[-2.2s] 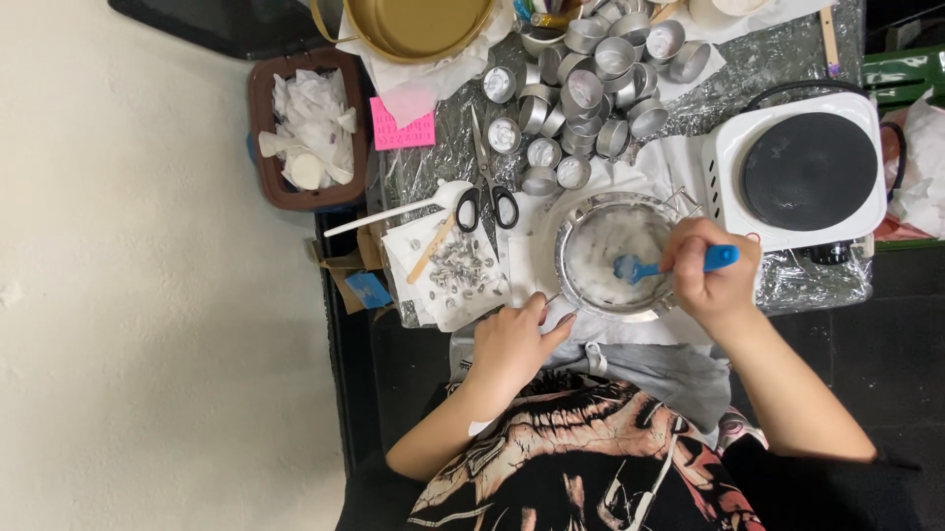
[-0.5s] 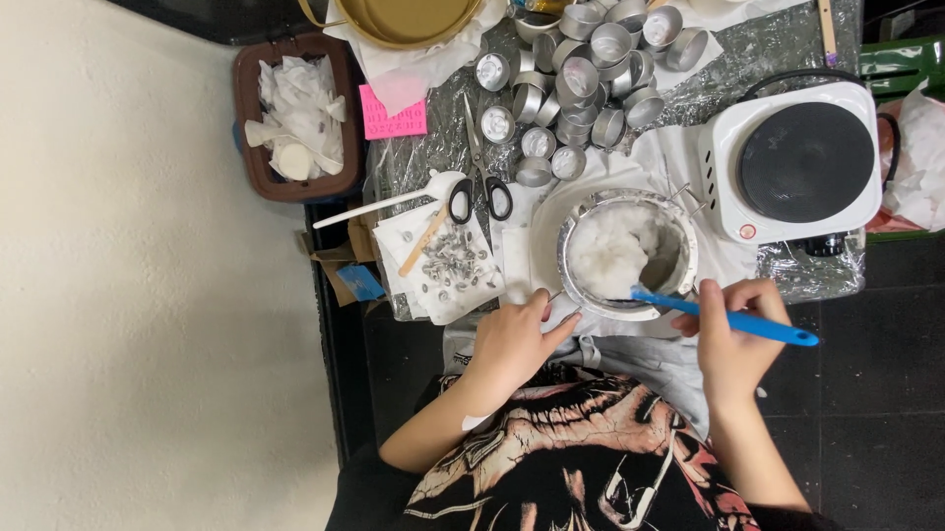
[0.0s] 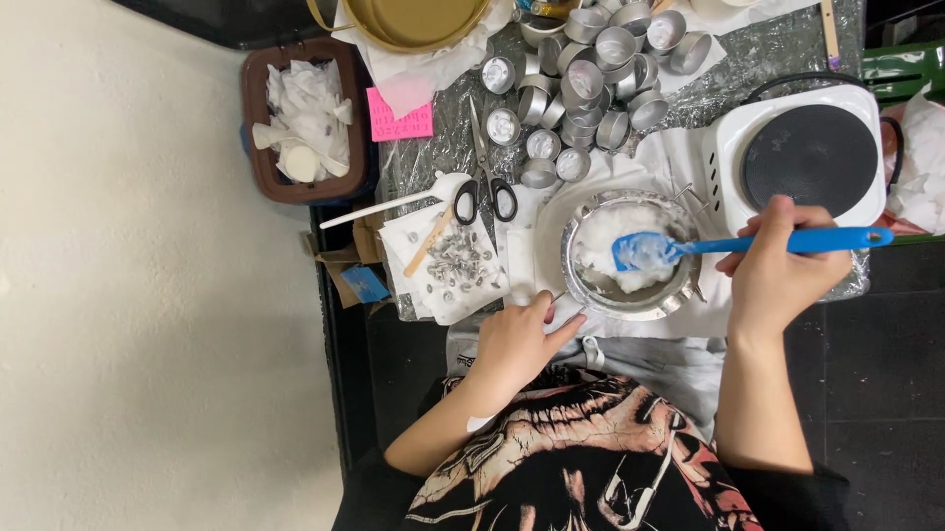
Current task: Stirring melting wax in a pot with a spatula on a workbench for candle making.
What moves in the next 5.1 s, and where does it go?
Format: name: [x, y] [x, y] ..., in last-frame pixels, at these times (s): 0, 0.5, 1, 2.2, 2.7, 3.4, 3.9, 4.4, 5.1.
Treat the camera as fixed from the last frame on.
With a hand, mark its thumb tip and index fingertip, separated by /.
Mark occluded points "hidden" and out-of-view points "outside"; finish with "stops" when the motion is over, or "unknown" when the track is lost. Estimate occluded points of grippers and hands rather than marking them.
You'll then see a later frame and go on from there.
blue silicone spatula: [731, 245] [694, 252] [724, 280] [682, 240] [771, 300] [664, 309] [739, 247] [748, 259] [721, 240]
right hand: [774, 200]/[759, 224] [731, 211]/[722, 237] [767, 258]/[769, 267] [692, 212]/[686, 236] [782, 285]/[815, 295] [669, 328]/[674, 315] [737, 229]/[739, 231] [796, 221]/[786, 242] [744, 199]/[740, 230]

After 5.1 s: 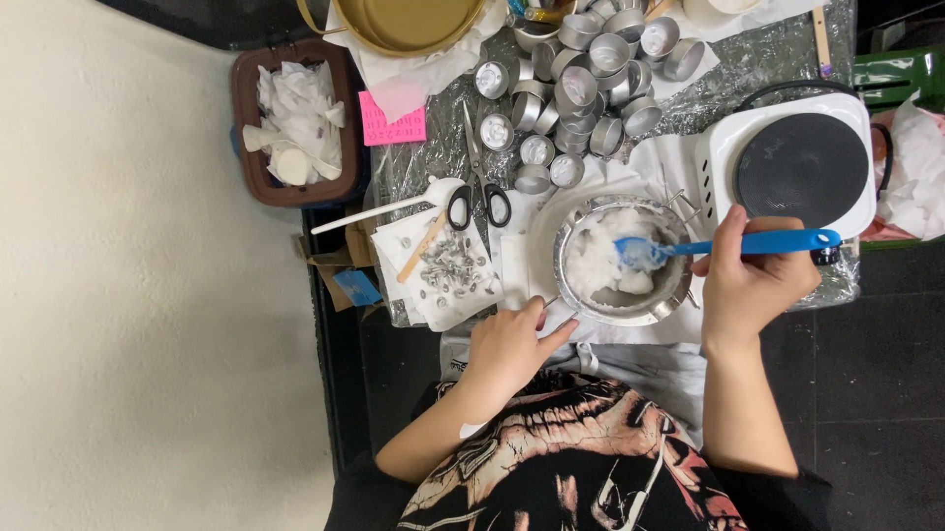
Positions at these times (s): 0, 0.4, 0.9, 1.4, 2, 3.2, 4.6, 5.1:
blue silicone spatula: [715, 246] [691, 285] [728, 267] [657, 280] [687, 274] [676, 242] [694, 282] [709, 285]
steel wax melting pot: [622, 260] [621, 258] [622, 258] [625, 257] [625, 259] [614, 253] [603, 251] [602, 256]
left hand: [574, 326]/[537, 326] [574, 326]/[537, 325] [574, 327]/[538, 326] [576, 330]/[540, 327] [575, 327]/[538, 328] [561, 321]/[528, 307] [548, 310]/[521, 304] [556, 325]/[525, 325]
right hand: [737, 206]/[733, 237] [729, 245]/[721, 271] [747, 233]/[747, 259] [659, 257]/[673, 279] [706, 242]/[709, 268] [663, 246]/[681, 240] [690, 254]/[698, 280] [727, 250]/[716, 282]

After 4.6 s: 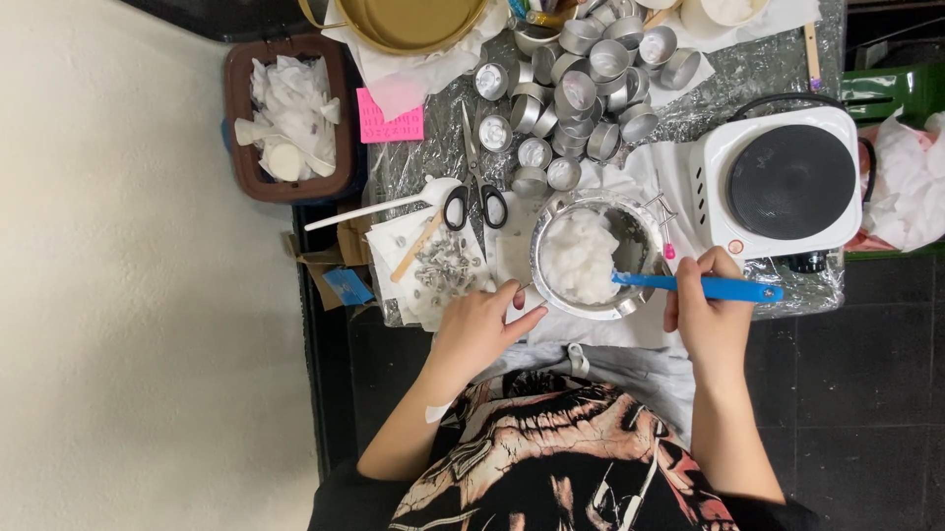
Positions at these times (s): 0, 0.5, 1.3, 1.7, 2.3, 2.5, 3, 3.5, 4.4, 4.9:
blue silicone spatula: [688, 286] [702, 290] [656, 280] [639, 279] [687, 265] [633, 267] [647, 259] [674, 277] [697, 253] [729, 290]
left hand: [544, 313]/[516, 307] [552, 328]/[521, 328] stops
right hand: [684, 259]/[691, 284] [719, 256]/[709, 287] [652, 250]/[657, 279] [640, 255]/[651, 281] [702, 225]/[697, 266] [672, 236]/[664, 274] [662, 223]/[660, 256] [668, 252]/[678, 278] [689, 219]/[689, 247] [765, 258]/[741, 286]

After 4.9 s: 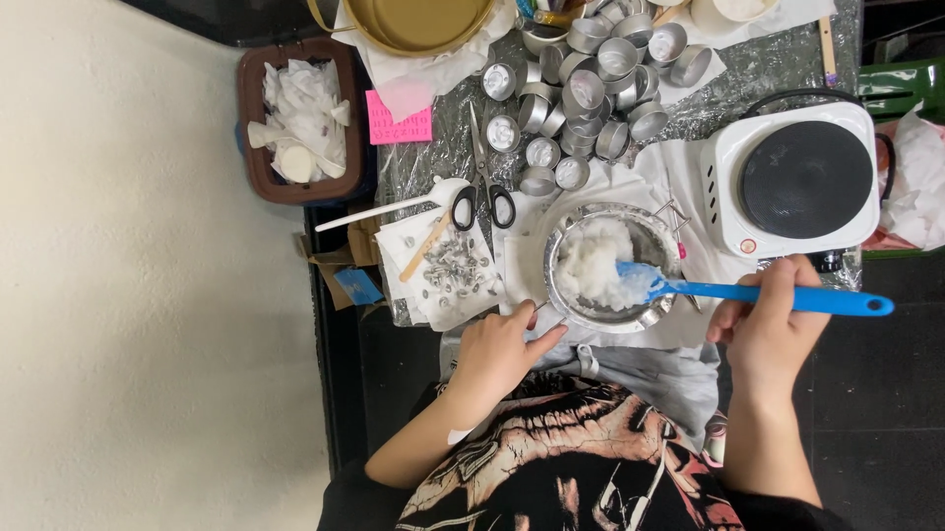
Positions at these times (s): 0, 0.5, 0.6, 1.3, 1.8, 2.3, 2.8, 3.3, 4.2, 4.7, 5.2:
blue silicone spatula: [741, 294] [695, 264] [719, 273] [743, 272] [672, 258] [693, 245] [685, 271] [712, 300] [800, 270] [674, 283] [723, 295]
right hand: [779, 261]/[753, 289] [726, 228]/[723, 269] [746, 237]/[736, 277] [766, 236]/[751, 279] [673, 229]/[683, 258] [784, 220]/[781, 225] [727, 277]/[735, 259] [757, 330]/[772, 323] [905, 313]/[902, 310] [751, 300]/[760, 299] [802, 305]/[817, 311]

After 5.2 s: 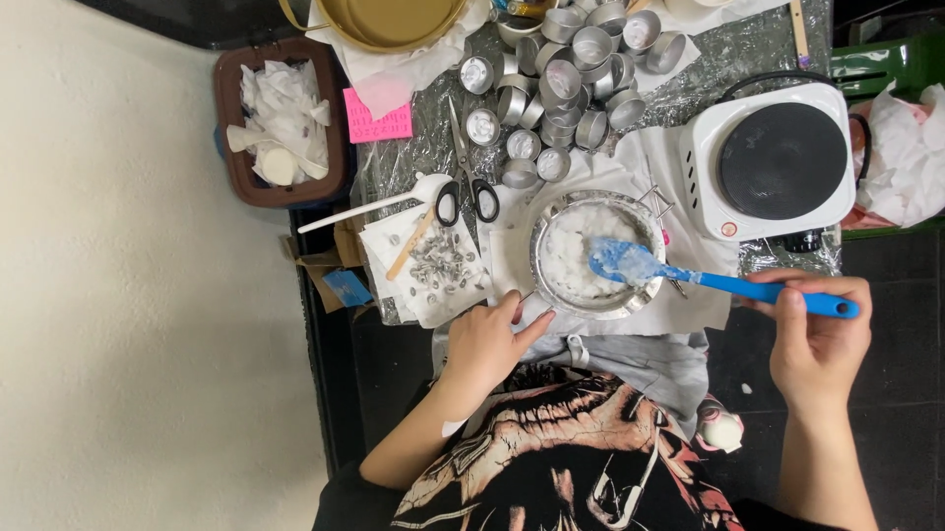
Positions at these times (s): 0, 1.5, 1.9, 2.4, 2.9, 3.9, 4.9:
blue silicone spatula: [712, 280] [722, 283] [789, 302] [771, 247] [755, 305] [785, 279] [709, 266]
right hand: [789, 287]/[803, 292] [821, 284]/[822, 293] [909, 302]/[902, 315] [898, 277]/[880, 277] [860, 343]/[847, 352] [889, 301]/[876, 310] [758, 292]/[759, 295]

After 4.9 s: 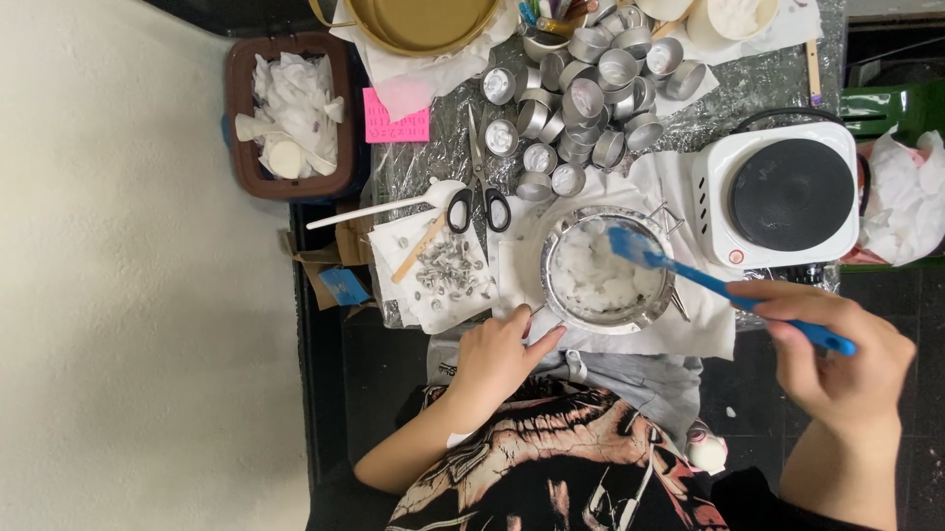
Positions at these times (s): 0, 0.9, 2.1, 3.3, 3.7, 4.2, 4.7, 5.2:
blue silicone spatula: [716, 285] [734, 291] [704, 301] [676, 276] [742, 326] [695, 287] [701, 286] [674, 299]
right hand: [763, 313]/[764, 315] [788, 305]/[795, 296] [750, 273]/[731, 289] [743, 257]/[736, 268] [857, 343]/[833, 339] [744, 343]/[744, 312] [718, 287]/[720, 286] [799, 289]/[728, 304]

